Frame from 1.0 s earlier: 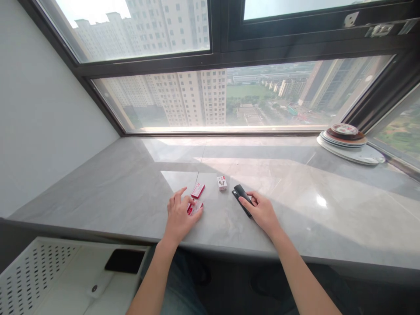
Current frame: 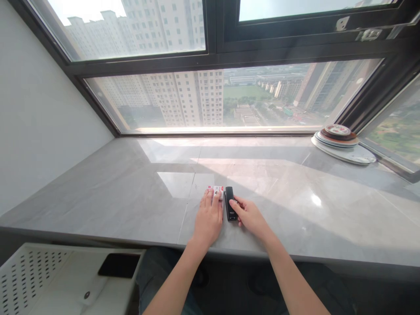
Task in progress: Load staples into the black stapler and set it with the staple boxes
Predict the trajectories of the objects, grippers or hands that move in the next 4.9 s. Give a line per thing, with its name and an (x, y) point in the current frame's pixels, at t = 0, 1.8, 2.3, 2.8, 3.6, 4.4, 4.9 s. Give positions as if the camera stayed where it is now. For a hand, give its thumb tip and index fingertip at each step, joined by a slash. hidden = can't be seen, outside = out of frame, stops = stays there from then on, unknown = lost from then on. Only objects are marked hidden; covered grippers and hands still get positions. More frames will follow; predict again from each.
black stapler: (230, 203) (173, 196) (173, 196) (173, 196) (173, 196) (173, 195) (210, 189)
small white staple box: (218, 192) (167, 187) stops
right hand: (231, 202)/(228, 195) (252, 204)/(252, 192) (252, 204)/(250, 196) (249, 207)/(246, 193) (238, 211)/(237, 194) (169, 197)/(182, 181) (216, 191)/(209, 184)

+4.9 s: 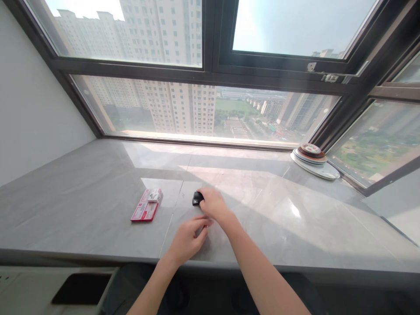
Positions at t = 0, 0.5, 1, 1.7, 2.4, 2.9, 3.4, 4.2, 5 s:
black stapler: (198, 199) (215, 204) (234, 205) (232, 205) (232, 205) (232, 205) (232, 205) (233, 208) (232, 213)
pink staple box: (149, 212) (149, 212) (149, 212) (172, 223) (226, 227) (216, 227) (227, 226) (222, 229) (223, 230)
left hand: (206, 226)/(213, 226) (213, 226)/(218, 210) (212, 225)/(216, 209) (173, 228)/(175, 220) (218, 234)/(222, 220) (217, 234)/(217, 206) (218, 234)/(220, 215) (216, 214)/(216, 207) (216, 221)/(216, 215)
right hand: (203, 201)/(197, 193) (211, 204)/(212, 201) (259, 198)/(253, 197) (238, 234)/(234, 232) (232, 224)/(236, 234) (222, 227)/(222, 232) (239, 231)/(236, 222) (220, 226)/(217, 226) (225, 215)/(222, 213)

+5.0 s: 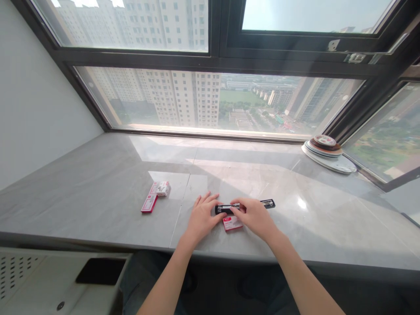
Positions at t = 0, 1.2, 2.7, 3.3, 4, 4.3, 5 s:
black stapler: (241, 207) (226, 206) stops
pink staple box: (232, 223) (232, 223) (220, 214) (219, 217) (219, 217) (219, 217) hidden
pink staple box: (149, 203) (149, 203) (149, 203) (161, 215) (220, 210) (221, 217) (221, 217)
pink staple box: (154, 189) (154, 189) (154, 189) (154, 189) (154, 189) (172, 195) (219, 212)
left hand: (225, 214)/(225, 207) (222, 211)/(223, 204) (219, 216)/(218, 196) (168, 218)/(163, 204) (229, 229)/(227, 201) (163, 181)/(166, 175) (227, 226)/(224, 202)

